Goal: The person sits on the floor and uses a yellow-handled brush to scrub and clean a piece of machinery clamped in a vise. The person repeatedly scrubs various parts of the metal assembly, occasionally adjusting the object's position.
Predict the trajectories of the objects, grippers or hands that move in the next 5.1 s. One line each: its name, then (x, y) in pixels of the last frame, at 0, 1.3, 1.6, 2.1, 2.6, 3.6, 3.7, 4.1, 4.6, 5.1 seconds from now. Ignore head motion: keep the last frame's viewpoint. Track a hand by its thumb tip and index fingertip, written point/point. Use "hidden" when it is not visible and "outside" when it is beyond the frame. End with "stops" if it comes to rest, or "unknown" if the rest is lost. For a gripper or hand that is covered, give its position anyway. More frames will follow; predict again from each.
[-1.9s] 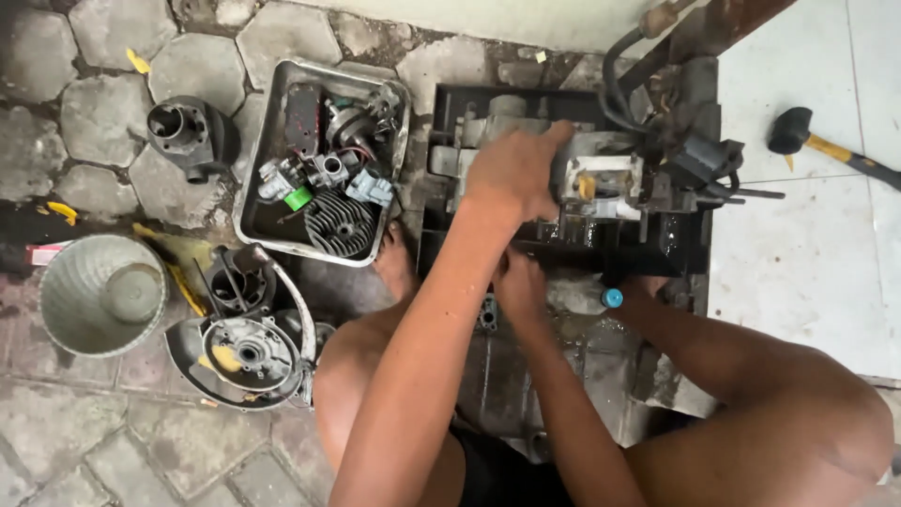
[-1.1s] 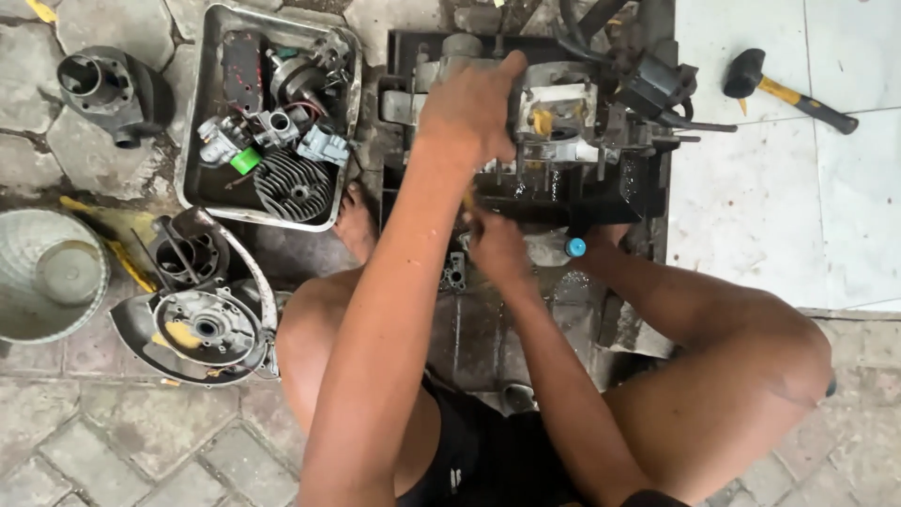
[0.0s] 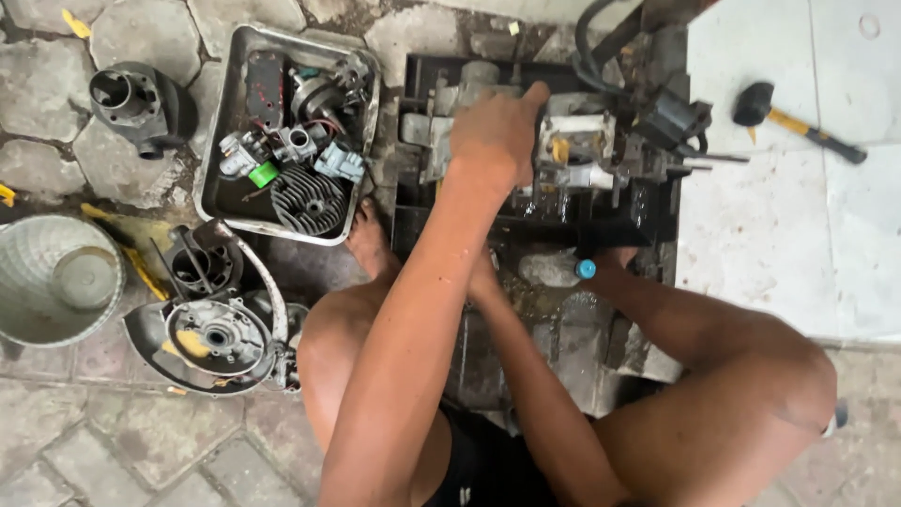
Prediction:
yellow-handled brush: hidden (473, 279) (497, 214) (478, 252) (498, 213) (461, 218) (470, 209) (490, 214) (516, 220) (513, 233)
left hand: (504, 166)/(534, 107) (520, 181)/(540, 106) (517, 179)/(537, 103) (520, 179)/(533, 102) (523, 182)/(529, 101) (519, 187)/(525, 103) (523, 183)/(529, 100) (517, 185)/(540, 106) stops
right hand: (464, 242)/(461, 245) (456, 246)/(461, 250) (497, 234)/(493, 217) (468, 225)/(455, 229) (490, 244)/(493, 229) (454, 215)/(451, 207) (472, 206)/(462, 195) (464, 229)/(458, 224) (510, 246)/(517, 213) (504, 271)/(505, 245)

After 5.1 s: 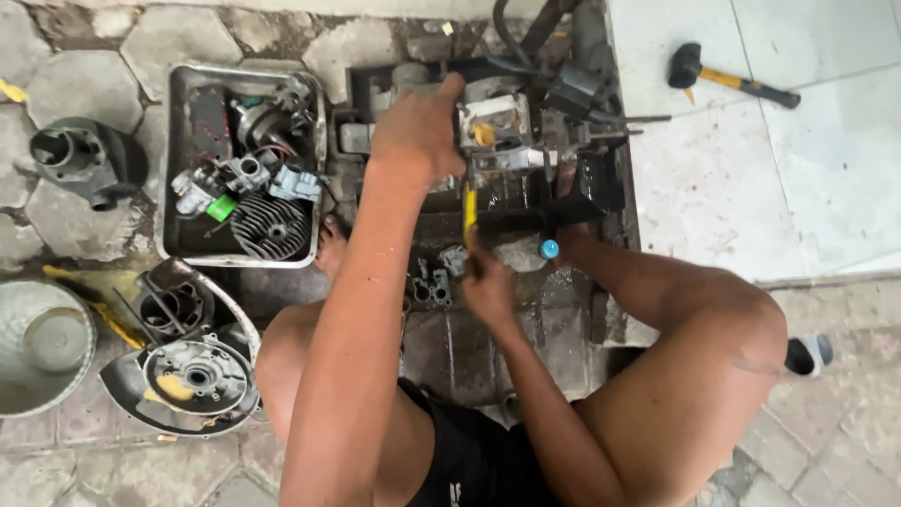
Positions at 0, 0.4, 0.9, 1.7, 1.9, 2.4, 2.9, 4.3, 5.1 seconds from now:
yellow-handled brush: (470, 225) (471, 220) (473, 216) (440, 234) (445, 238) (459, 218) (460, 210) (565, 163) (580, 153)
right hand: (468, 263)/(465, 238) (473, 265)/(466, 238) (473, 254)/(475, 216) (455, 263)/(446, 250) (451, 273)/(446, 256) (457, 242)/(459, 225) (454, 218)/(454, 186) (582, 173)/(613, 171) (582, 153)/(608, 162)

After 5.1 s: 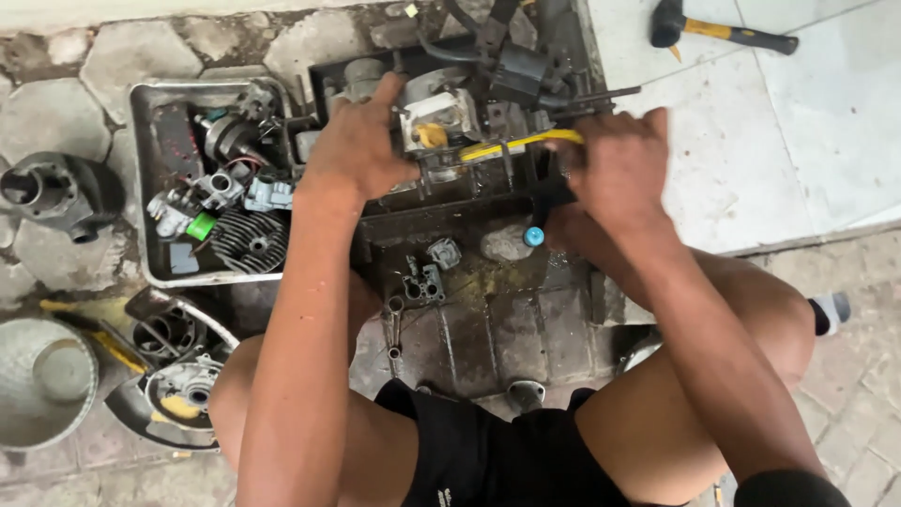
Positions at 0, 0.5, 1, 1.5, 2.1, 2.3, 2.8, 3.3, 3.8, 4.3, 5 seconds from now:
yellow-handled brush: (546, 138) (573, 127) (548, 145) (517, 165) (466, 152) (477, 168) (470, 162) (459, 169) (462, 174) (506, 141) (427, 129)
left hand: (412, 178)/(405, 92) (429, 178)/(389, 84) (431, 182)/(396, 88) (426, 180)/(398, 91) (424, 177)/(408, 92) (421, 177)/(406, 92) (421, 166)/(405, 95) (422, 173)/(406, 92) (429, 174)/(403, 104) (411, 177)/(407, 97) (413, 173)/(404, 93)
right hand: (547, 138)/(576, 145) (567, 135)/(595, 130) (540, 155)/(557, 160) (518, 175)/(522, 188) (469, 166)/(468, 191) (481, 187)/(477, 210) (469, 176)/(463, 201) (453, 180)/(442, 210) (470, 201)/(466, 160) (496, 201)/(471, 129) (432, 146)/(395, 131)

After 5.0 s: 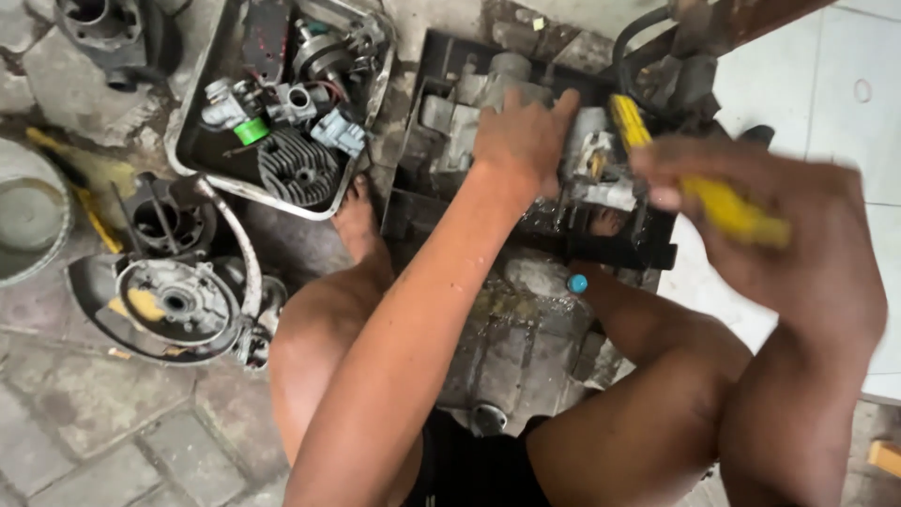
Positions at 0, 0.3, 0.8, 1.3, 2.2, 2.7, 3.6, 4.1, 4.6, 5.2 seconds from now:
yellow-handled brush: (683, 176) (685, 176) (743, 88) (733, 82) (658, 106) (734, 99) (700, 106) (673, 103) (647, 113) (684, 115)
left hand: (540, 187)/(567, 110) (550, 195)/(560, 100) (511, 147)/(501, 122) (515, 182)/(507, 122) (477, 114)/(483, 94) (482, 133)/(511, 105) (482, 141)/(501, 111) (502, 136)/(518, 135) (473, 136)/(492, 130) (533, 138)/(549, 131)
right hand: (670, 190)/(649, 163) (665, 192)/(644, 177) (737, 102)/(747, 70) (839, 43)/(859, 21) (712, 89)/(742, 68) (860, 28)/(856, 55) (789, 89)/(823, 78) (734, 48)/(743, 75) (708, 75)/(703, 108) (754, 107)/(733, 126)

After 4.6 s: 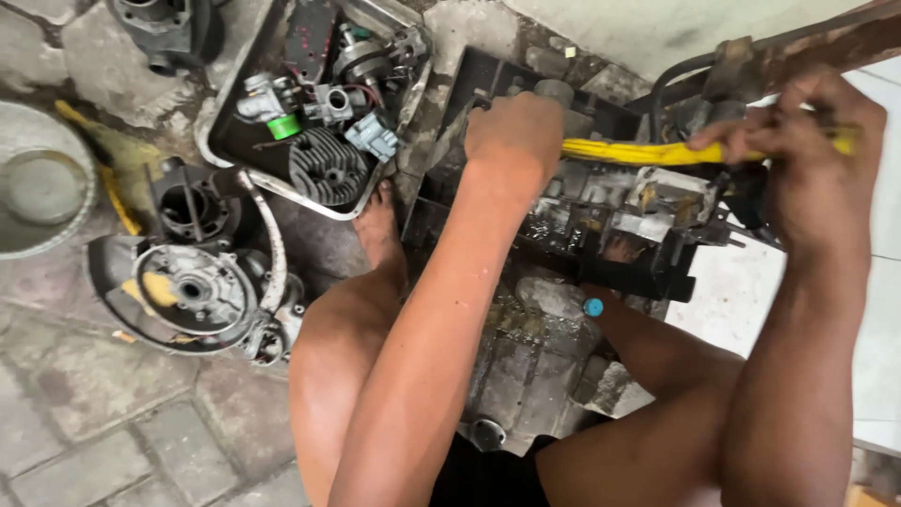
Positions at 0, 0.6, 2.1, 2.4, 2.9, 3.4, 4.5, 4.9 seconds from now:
yellow-handled brush: (700, 152) (739, 158) (730, 155) (730, 153) (758, 165) (752, 157) (708, 151) (729, 157)
left hand: (522, 155)/(539, 151) (581, 163)/(596, 158) (537, 158)/(591, 131) (549, 169)/(604, 137) (543, 159)/(612, 120) (559, 166)/(613, 124) (553, 168)/(591, 147) (565, 164)/(602, 146)
right hand: (763, 123)/(758, 153) (810, 159)/(784, 174) (743, 119)/(718, 158) (802, 199)/(747, 169) (843, 164)/(797, 180) (802, 141)/(792, 140) (737, 127)/(746, 165) (738, 126)/(733, 153)

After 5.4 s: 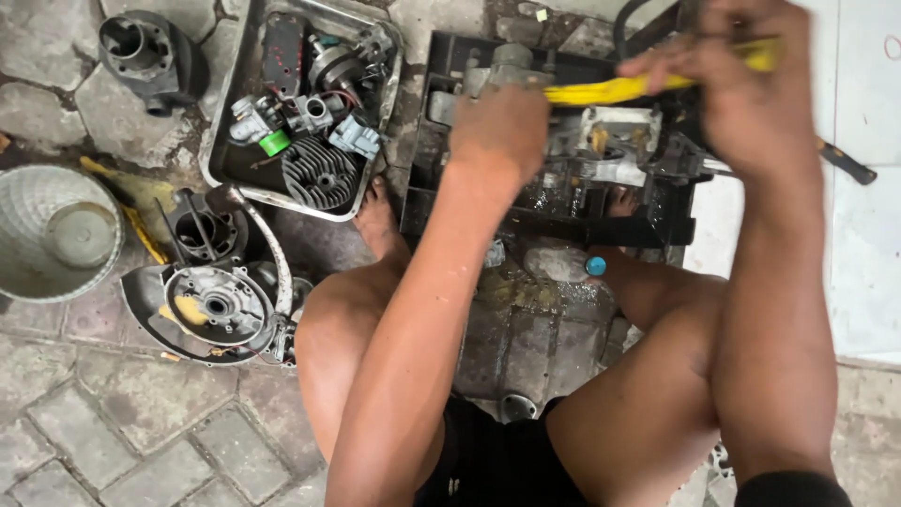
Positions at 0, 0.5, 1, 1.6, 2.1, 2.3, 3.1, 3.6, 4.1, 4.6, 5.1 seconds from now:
yellow-handled brush: (659, 83) (761, 114) (720, 131) (676, 157) (643, 176) (630, 183) (619, 92) (510, 136) (535, 165) (586, 159) (579, 112)
left hand: (518, 139)/(532, 113) (532, 141)/(560, 113) (534, 120)/(555, 124) (538, 128)/(555, 135) (516, 134)/(564, 107) (534, 136)/(563, 102) (515, 148)/(540, 133) (520, 164)/(521, 165) (531, 165)/(526, 143) (514, 160)/(512, 146) (504, 184)/(490, 141)
right hand: (678, 33)/(683, 74) outside (874, 142)/(717, 148) (593, 166)/(577, 187) (614, 150)/(587, 171) (587, 155)/(586, 173) (584, 50)/(603, 94) (500, 104)/(497, 104) (505, 114)/(517, 121) (553, 117)/(565, 133) (544, 96)/(564, 120)

